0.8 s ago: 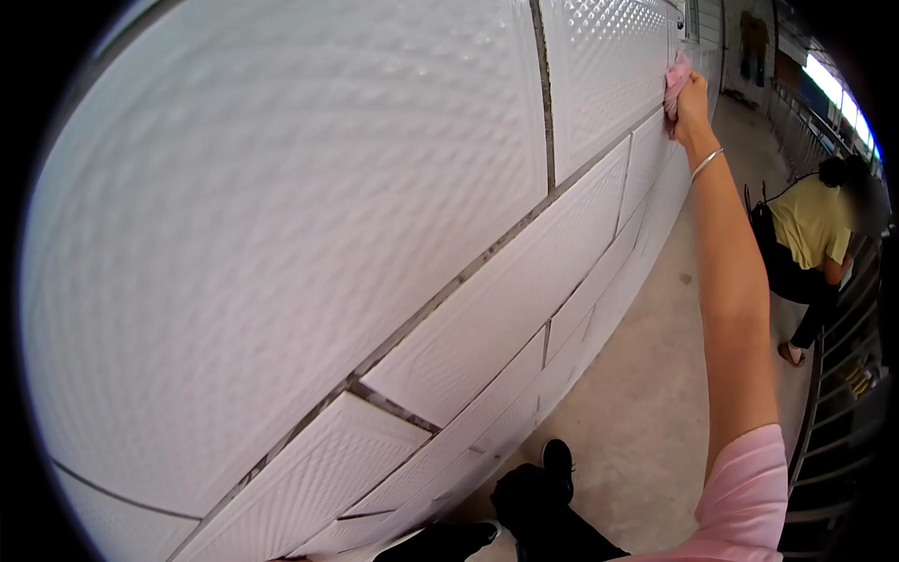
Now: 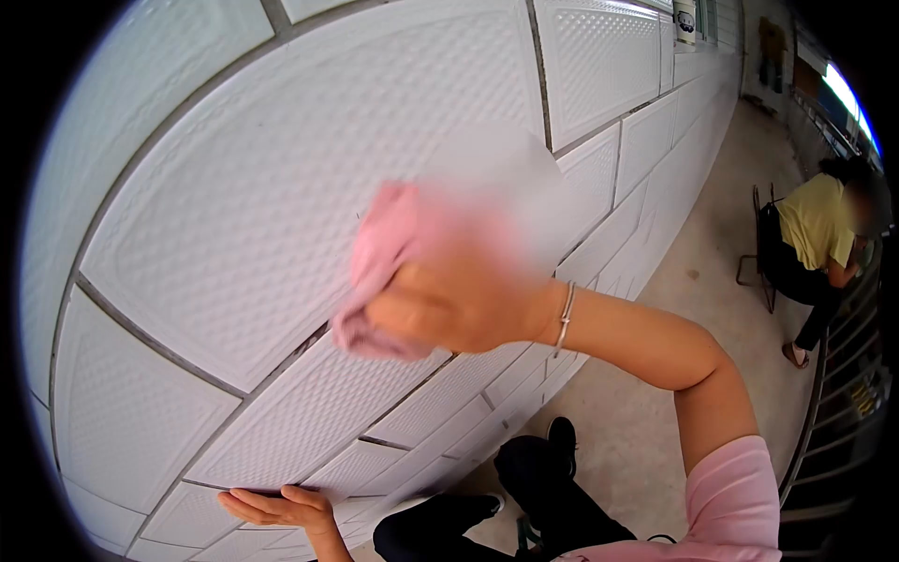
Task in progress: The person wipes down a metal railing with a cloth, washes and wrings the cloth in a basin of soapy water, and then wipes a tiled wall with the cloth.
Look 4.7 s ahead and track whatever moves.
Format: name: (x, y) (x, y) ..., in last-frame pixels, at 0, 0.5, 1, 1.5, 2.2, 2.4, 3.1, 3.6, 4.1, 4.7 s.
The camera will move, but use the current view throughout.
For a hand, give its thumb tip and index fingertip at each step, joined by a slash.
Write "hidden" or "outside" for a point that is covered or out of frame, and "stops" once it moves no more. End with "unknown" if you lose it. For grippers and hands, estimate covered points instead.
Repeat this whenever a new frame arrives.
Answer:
pink cloth: (393, 260) (634, 154) (391, 405) (596, 220) (351, 419) (354, 451) (481, 509) (342, 506) (395, 478) (455, 467)
left hand: (280, 483)/(231, 485) (285, 481)/(233, 484) (286, 481)/(234, 488) (291, 478)/(240, 481) (286, 479)/(234, 486) (284, 479)/(231, 483) (436, 520)/(413, 495) (337, 506)/(325, 496) (381, 474)/(374, 467) (460, 470)/(464, 459)
right hand: (391, 320)/(390, 306) (640, 140)/(634, 141) (376, 444)/(366, 435) (595, 207)/(606, 193) (329, 456)/(327, 451) (349, 479)/(346, 477) (489, 491)/(480, 480) (527, 466)/(521, 451) (525, 462)/(524, 449) (522, 455)/(522, 445)

